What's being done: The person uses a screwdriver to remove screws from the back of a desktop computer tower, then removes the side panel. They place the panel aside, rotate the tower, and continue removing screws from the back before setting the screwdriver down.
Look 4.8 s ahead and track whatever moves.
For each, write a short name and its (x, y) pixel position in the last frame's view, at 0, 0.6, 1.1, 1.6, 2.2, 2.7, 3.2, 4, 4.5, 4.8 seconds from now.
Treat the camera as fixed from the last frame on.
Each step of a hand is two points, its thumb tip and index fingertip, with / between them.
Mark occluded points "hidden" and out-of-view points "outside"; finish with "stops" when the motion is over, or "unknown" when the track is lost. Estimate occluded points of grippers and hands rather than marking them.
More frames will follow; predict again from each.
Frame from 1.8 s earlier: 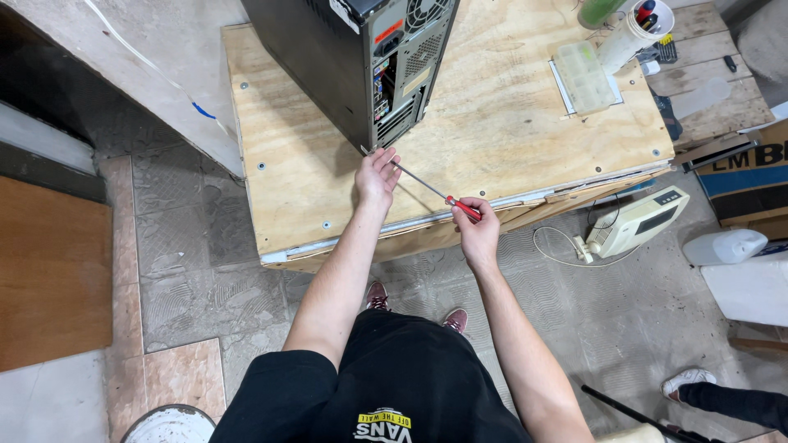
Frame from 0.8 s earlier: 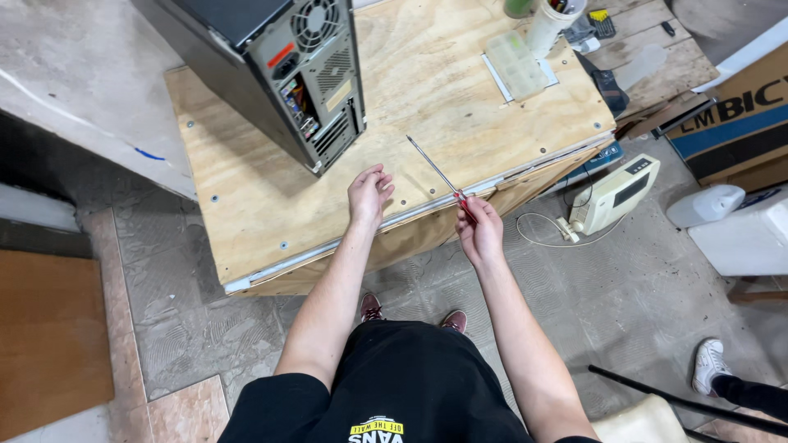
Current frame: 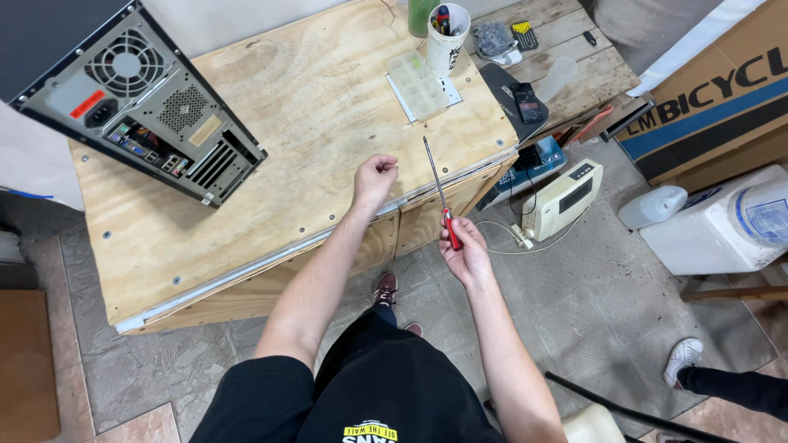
red-handled screwdriver: (443, 203) (464, 156) (460, 146) (461, 147) (464, 148) (441, 155) (356, 215) (398, 186) (452, 148) (453, 129)
left hand: (395, 171)/(395, 159) (426, 117)/(432, 110) (430, 118)/(434, 114) (431, 115)/(436, 116) (434, 110)/(438, 107) (428, 101)/(430, 96) (334, 178)/(330, 173) (361, 205)/(365, 201) (406, 164)/(410, 162) (401, 160)/(404, 158)
right hand: (453, 218)/(452, 217) (472, 167)/(472, 167) (467, 156)/(469, 156) (469, 158)/(470, 158) (471, 159)/(473, 159) (447, 168)/(448, 166) (358, 230)/(363, 225) (385, 200)/(392, 196) (444, 157)/(451, 155) (445, 140)/(454, 137)

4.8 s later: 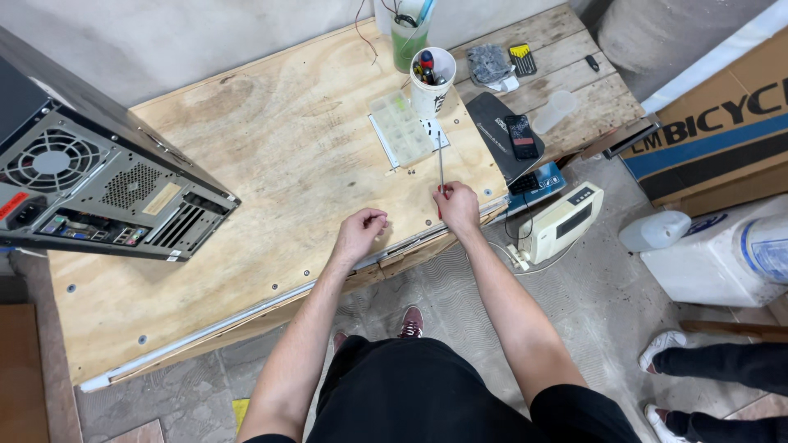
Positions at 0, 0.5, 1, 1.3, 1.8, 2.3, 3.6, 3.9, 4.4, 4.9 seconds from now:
black vented side panel: outside outside outside outside outside outside outside (92, 247) (128, 255) (202, 185)
left hand: (384, 218)/(388, 215) (336, 225)/(340, 227) (79, 256)/(54, 262) (52, 240)/outside (66, 226)/outside (68, 233)/outside (21, 287)/outside outside (38, 274)/outside (168, 282)/(92, 267)
right hand: (433, 194)/(442, 189) (355, 203)/(360, 195) (167, 262)/(169, 250) (111, 259)/(121, 250) (127, 242)/(142, 236) (112, 245)/(128, 237) (133, 281)/(129, 284) (210, 264)/(201, 259) (200, 224)/(241, 167) (259, 100)/(251, 31)

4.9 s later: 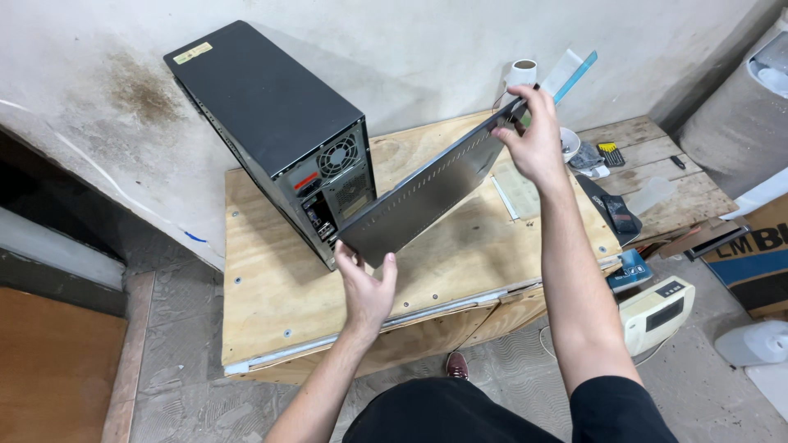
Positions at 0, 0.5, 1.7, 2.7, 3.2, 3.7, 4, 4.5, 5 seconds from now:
black computer tower: (283, 135) (283, 135) (283, 135) (283, 135) (283, 135) (286, 133) (274, 139) (239, 170) (233, 179)
black vented side panel: (431, 187) (475, 123) (428, 73) (431, 80) stops
left hand: (391, 256)/(343, 235) (438, 160)/(394, 144) (390, 73)/(347, 52) (438, 155)/(434, 147) (387, 175)/(387, 170) (321, 159)/(314, 136) (300, 170)/(292, 148) (296, 188)/(236, 157) (264, 199)/(205, 175)
right hand: (493, 132)/(510, 86) (538, 77)/(561, 44) (466, 37)/outside (424, 124)/(419, 113) (387, 173)/(382, 166) (375, 172)/(373, 149) (362, 173)/(358, 151) (355, 198)/(359, 199) (360, 205)/(364, 205)

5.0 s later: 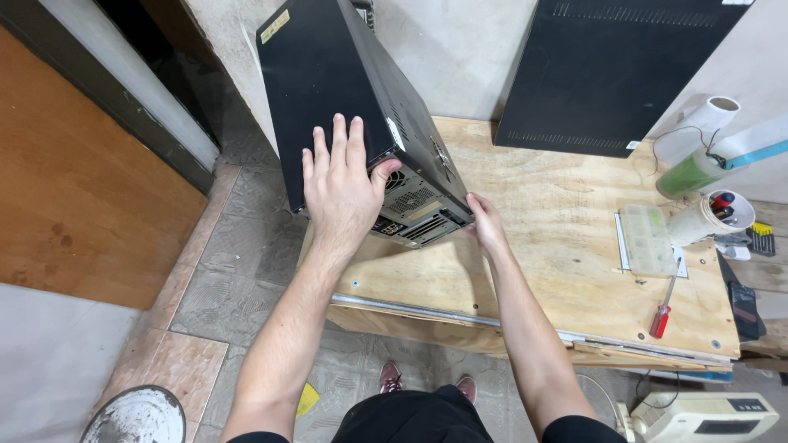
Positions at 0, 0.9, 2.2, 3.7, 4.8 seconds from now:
black computer tower: (363, 123) (445, 192) (434, 199) (381, 181) (383, 180)
left hand: (403, 165)/(356, 119) (455, 261)/(409, 211) (350, 259)/(329, 234) (345, 272)/(316, 259) (526, 337)/(529, 333)
right hand: (467, 191)/(467, 192) (549, 256)/(559, 252) (509, 260)/(541, 248) (470, 190)/(486, 169) (590, 353)/(585, 347)

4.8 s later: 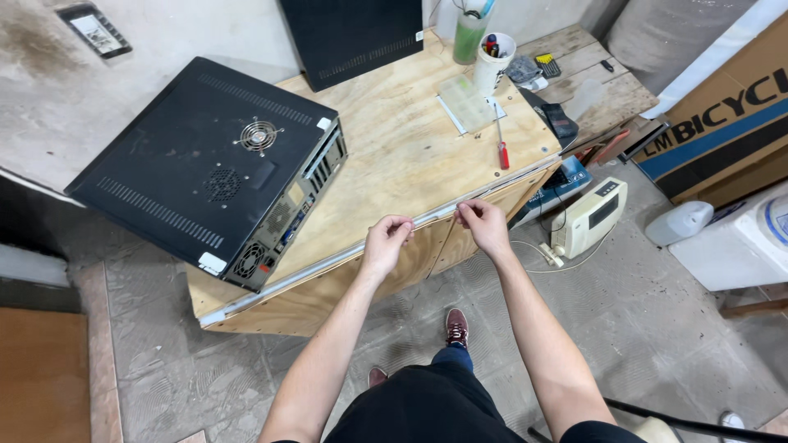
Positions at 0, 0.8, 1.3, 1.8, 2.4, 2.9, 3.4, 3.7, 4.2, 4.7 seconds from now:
red-handled screwdriver: (501, 139) (502, 143) (463, 156) (424, 165) (392, 160) (384, 159) stops
left hand: (409, 224)/(410, 220) (463, 186)/(463, 186) (438, 147)/(432, 143) (374, 165)/(368, 158) (348, 142)/(346, 143) (346, 140)/(345, 140) (341, 139)/(341, 140) stops
right hand: (460, 206)/(456, 205) (501, 166)/(509, 161) (489, 171)/(484, 161) (458, 163)/(448, 163) (422, 168)/(416, 165) (414, 169)/(409, 166) (412, 166)/(407, 165) stops

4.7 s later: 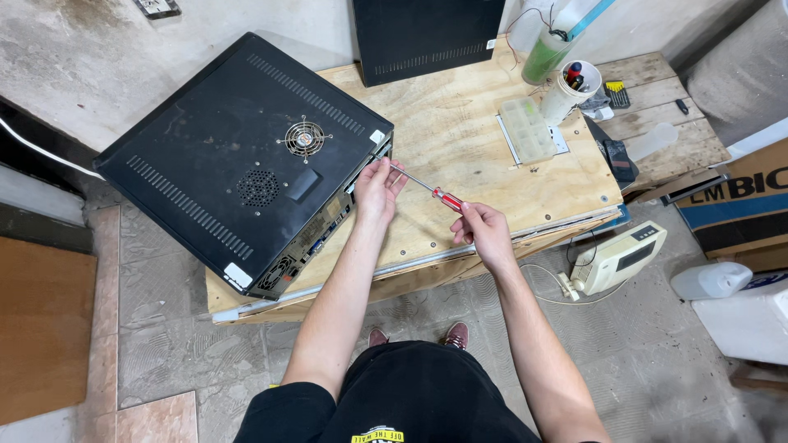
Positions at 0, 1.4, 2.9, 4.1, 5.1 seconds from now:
left hand: (386, 157)/(386, 161) (405, 162)/(403, 169) (404, 165)/(406, 163) (405, 166)/(405, 170) (411, 171)/(408, 164)
right hand: (464, 205)/(454, 208) (458, 205)/(456, 190) (469, 191)/(458, 199) (453, 209)/(457, 192) (475, 191)/(468, 188)

